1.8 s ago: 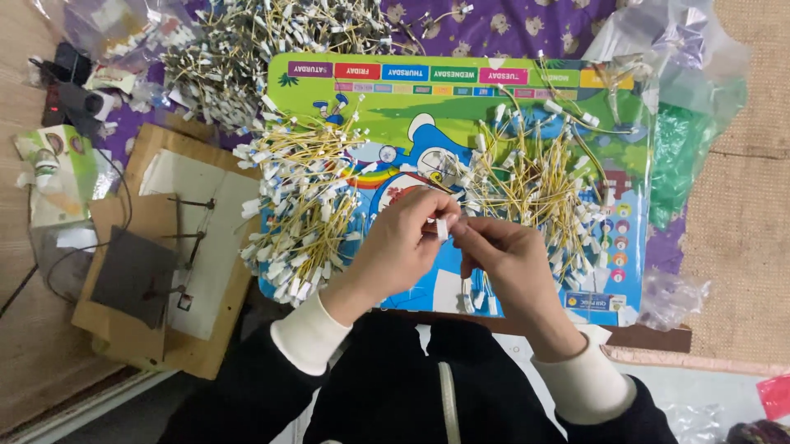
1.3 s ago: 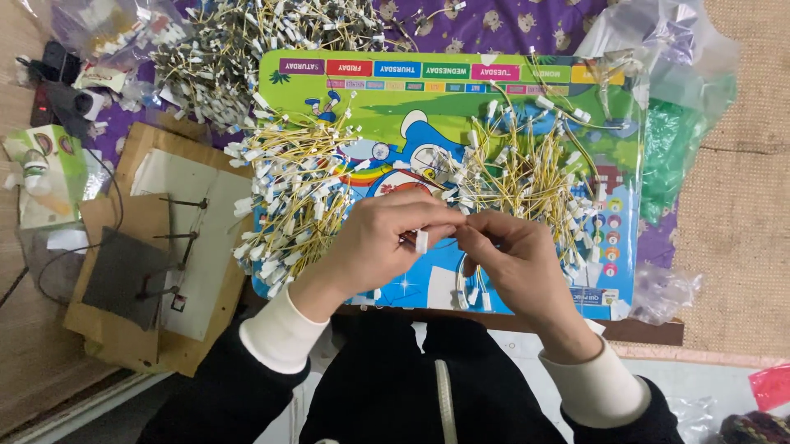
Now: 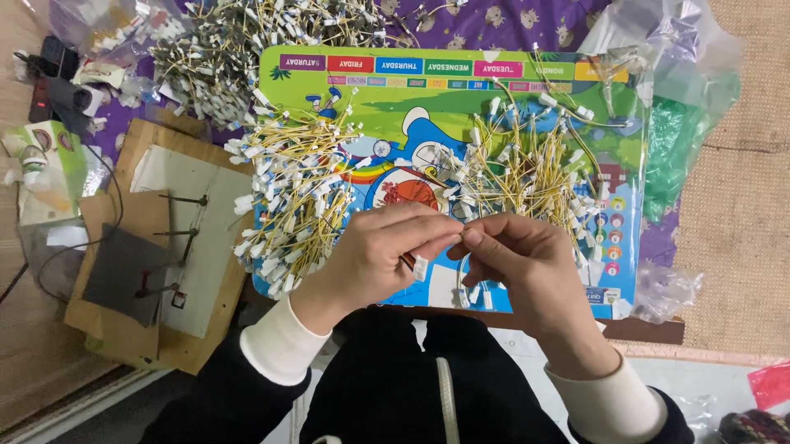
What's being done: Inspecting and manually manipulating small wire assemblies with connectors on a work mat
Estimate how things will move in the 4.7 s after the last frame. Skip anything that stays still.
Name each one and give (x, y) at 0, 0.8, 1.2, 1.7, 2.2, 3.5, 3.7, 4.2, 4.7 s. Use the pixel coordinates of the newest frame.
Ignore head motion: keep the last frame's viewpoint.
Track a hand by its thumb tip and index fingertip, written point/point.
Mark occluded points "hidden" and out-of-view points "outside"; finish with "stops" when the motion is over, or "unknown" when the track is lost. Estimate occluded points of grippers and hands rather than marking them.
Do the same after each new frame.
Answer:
white connector with red leads: (418, 266) (449, 239) (431, 225) (359, 181) hidden (413, 232) (404, 227) (408, 241) (411, 239)
yellow wire with white plug: (463, 261) (462, 256) (440, 232) hidden hidden hidden hidden hidden hidden
yellow wire with white plug: hidden hidden hidden hidden (547, 201) (457, 224) stops
left hand: (449, 231)/(465, 233) (448, 239)/(466, 218) (427, 233)/(435, 219) (358, 191)/(361, 179) (361, 202)/(371, 198) (446, 212)/(457, 203) (444, 204)/(452, 202) (437, 212)/(447, 215) (443, 215)/(455, 213)
right hand: (464, 235)/(462, 240) (462, 235)/(457, 239) (443, 231)/(437, 233) (509, 173)/(510, 169) (561, 189)/(573, 183) (456, 213)/(452, 218) (457, 206)/(447, 212) (453, 215)/(448, 225) (455, 211)/(451, 220)

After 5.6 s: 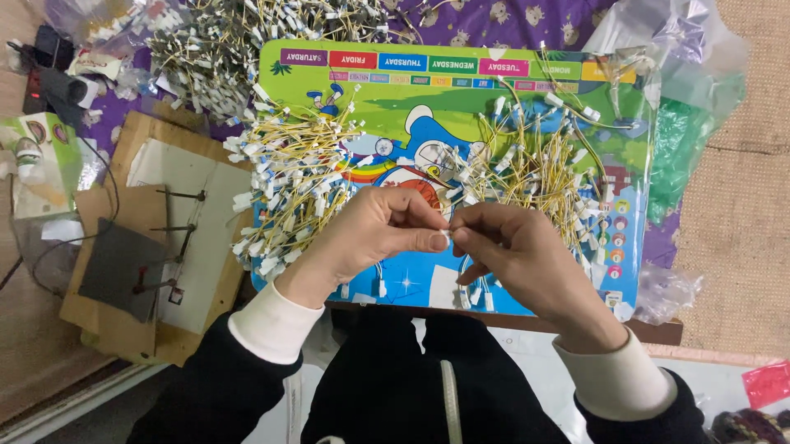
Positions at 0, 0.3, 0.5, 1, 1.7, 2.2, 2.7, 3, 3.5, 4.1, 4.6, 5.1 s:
white connector with red leads: (444, 238) (426, 223) (409, 211) (385, 195) (387, 199) (443, 223) (441, 230) (445, 231) (442, 246) (439, 250) (443, 258) (433, 232)
yellow wire with white plug: (454, 241) (434, 227) hidden hidden hidden hidden hidden hidden hidden hidden hidden hidden
yellow wire with white plug: hidden hidden hidden hidden (554, 168) (465, 235) (474, 236) (479, 243) (473, 245) (475, 246) (474, 251) (468, 224)
left hand: (451, 245)/(447, 227) (427, 232)/(422, 224) (326, 144)/(321, 138) (379, 207)/(382, 201) (387, 207)/(385, 210) (453, 214)/(454, 212) (461, 219)/(475, 218) (465, 227)/(477, 227) (453, 222)/(466, 219) (462, 223)/(479, 227) (455, 223)/(474, 230) (465, 286)/(472, 208)
right hand: (454, 234)/(444, 236) (448, 231)/(439, 234) (513, 159)/(514, 151) (503, 164)/(500, 155) (576, 158)/(584, 149) (461, 216)/(456, 225) (472, 221)/(469, 227) (485, 232)/(488, 204) (472, 222)/(464, 230) (477, 229)/(470, 236) (472, 229)/(469, 236) (484, 218)/(474, 229)

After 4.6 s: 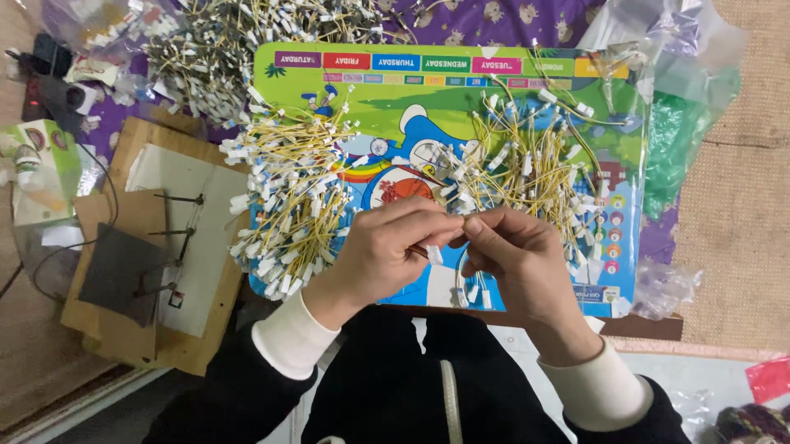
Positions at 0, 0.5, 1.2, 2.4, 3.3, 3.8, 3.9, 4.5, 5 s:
white connector with red leads: (434, 254) (423, 228) (444, 233) hidden (415, 218) (386, 196) (373, 176) (403, 193) (436, 211)
yellow wire with white plug: (465, 247) (459, 221) (455, 232) hidden hidden hidden hidden hidden hidden
yellow wire with white plug: hidden hidden hidden (433, 216) (438, 227) (455, 244) (435, 248) (434, 237) (456, 221)
left hand: (446, 219)/(465, 226) (454, 281)/(462, 204) (450, 242)/(455, 217) (365, 222)/(373, 217) (433, 217)/(427, 211) (402, 202)/(408, 197) (384, 187)/(385, 181) (413, 160)/(422, 154) (449, 206)/(451, 206)
right hand: (464, 225)/(462, 232) (476, 215)/(466, 226) (454, 225)/(448, 232) (441, 223)/(425, 222) (434, 219)/(433, 218) (454, 235)/(448, 239) (457, 240)/(455, 247) (459, 217)/(456, 229) (465, 206)/(457, 214)

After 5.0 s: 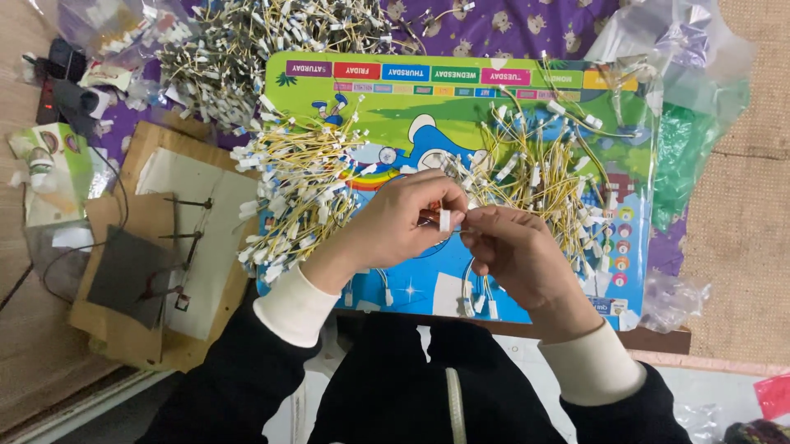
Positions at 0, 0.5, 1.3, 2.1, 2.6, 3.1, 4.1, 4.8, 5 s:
white connector with red leads: (444, 221) (427, 231) (427, 274) (453, 262) hidden hidden (401, 210) (422, 257) (419, 266)
yellow wire with white plug: (464, 231) (472, 248) (469, 262) (464, 272) (327, 143) hidden hidden hidden hidden
yellow wire with white plug: hidden hidden hidden hidden hidden (497, 136) (446, 224) (455, 238) (453, 237)
left hand: (458, 216)/(460, 216) (460, 238)/(467, 236) (452, 243)/(466, 256) (461, 265)/(471, 249) (330, 140)/(323, 128) (380, 195)/(388, 188) (408, 212)/(419, 211) (444, 234)/(455, 233) (444, 240)/(453, 241)
right hand: (473, 215)/(465, 223) (475, 239)/(475, 217) (466, 251)/(459, 256) (462, 260)/(452, 264) (484, 131)/(487, 126) (510, 130)/(511, 107) (444, 221)/(442, 220) (456, 235)/(446, 235) (459, 240)/(463, 212)

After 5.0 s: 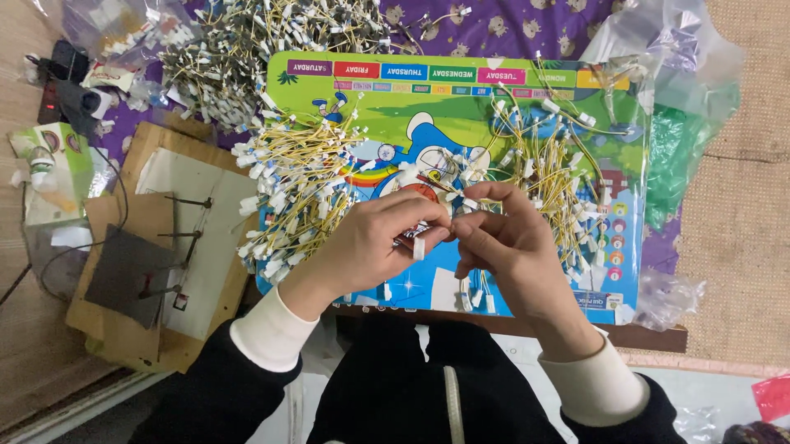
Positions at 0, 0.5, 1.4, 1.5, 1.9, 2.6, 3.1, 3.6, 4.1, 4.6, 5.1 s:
white connector with red leads: (418, 249) (420, 265) (433, 244) (437, 241) (415, 234) hidden hidden hidden (395, 180) (415, 182) (425, 212)
yellow wire with white plug: (452, 222) (450, 229) (451, 231) (447, 231) (423, 235) hidden hidden hidden hidden hidden hidden
yellow wire with white plug: hidden hidden hidden hidden hidden (514, 179) (588, 199) (460, 238) (433, 239) (443, 217) (456, 216)
left hand: (442, 223)/(451, 224) (442, 230)/(452, 233) (431, 239)/(455, 221) (438, 245)/(453, 225) (415, 238)/(419, 230) (393, 191)/(400, 185) (385, 187)/(388, 188) (387, 190)/(391, 183) (387, 186)/(393, 179) (425, 195)/(426, 194) (449, 213)/(454, 207)
right hand: (457, 226)/(461, 201) (452, 230)/(446, 240) (456, 235)/(450, 242) (453, 238)/(446, 245) (445, 239)/(435, 242) (519, 178)/(518, 159) (656, 167)/(657, 152) (496, 216)/(484, 215) (456, 224)/(451, 231) (445, 205)/(442, 212) (458, 209)/(455, 217)

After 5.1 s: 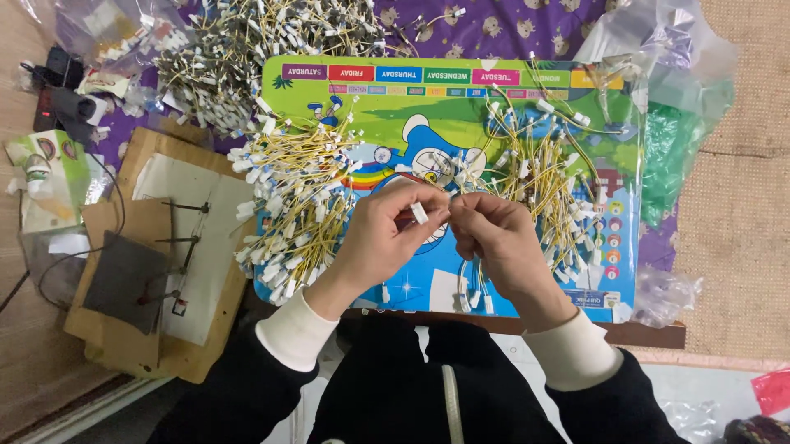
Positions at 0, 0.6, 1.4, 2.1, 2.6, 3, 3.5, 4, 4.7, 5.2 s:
white connector with red leads: (418, 213) (418, 250) (422, 262) (436, 239) (426, 218) (420, 206) (415, 196) (433, 225) (415, 230) (420, 245)
yellow wire with white plug: (449, 217) (451, 229) (456, 233) (444, 237) (323, 139) hidden hidden hidden hidden hidden
yellow wire with white plug: hidden hidden hidden hidden hidden (478, 169) (478, 212) (457, 217) (463, 226) (462, 247)
left hand: (442, 214)/(447, 208) (439, 222)/(450, 230) (444, 230)/(456, 229) (441, 244)/(448, 223) (325, 144)/(321, 126) (398, 199)/(404, 196) (410, 208)/(409, 201) (444, 209)/(455, 205) (451, 226)/(454, 219) (455, 239)/(460, 235)
right hand: (452, 210)/(449, 217) (454, 226)/(450, 233) (456, 229)/(452, 233) (442, 236)/(437, 240) (451, 157)/(458, 151) (496, 169)/(499, 169) (489, 210)/(494, 210) (460, 208)/(452, 215) (477, 222)/(457, 213) (463, 240)/(459, 232)

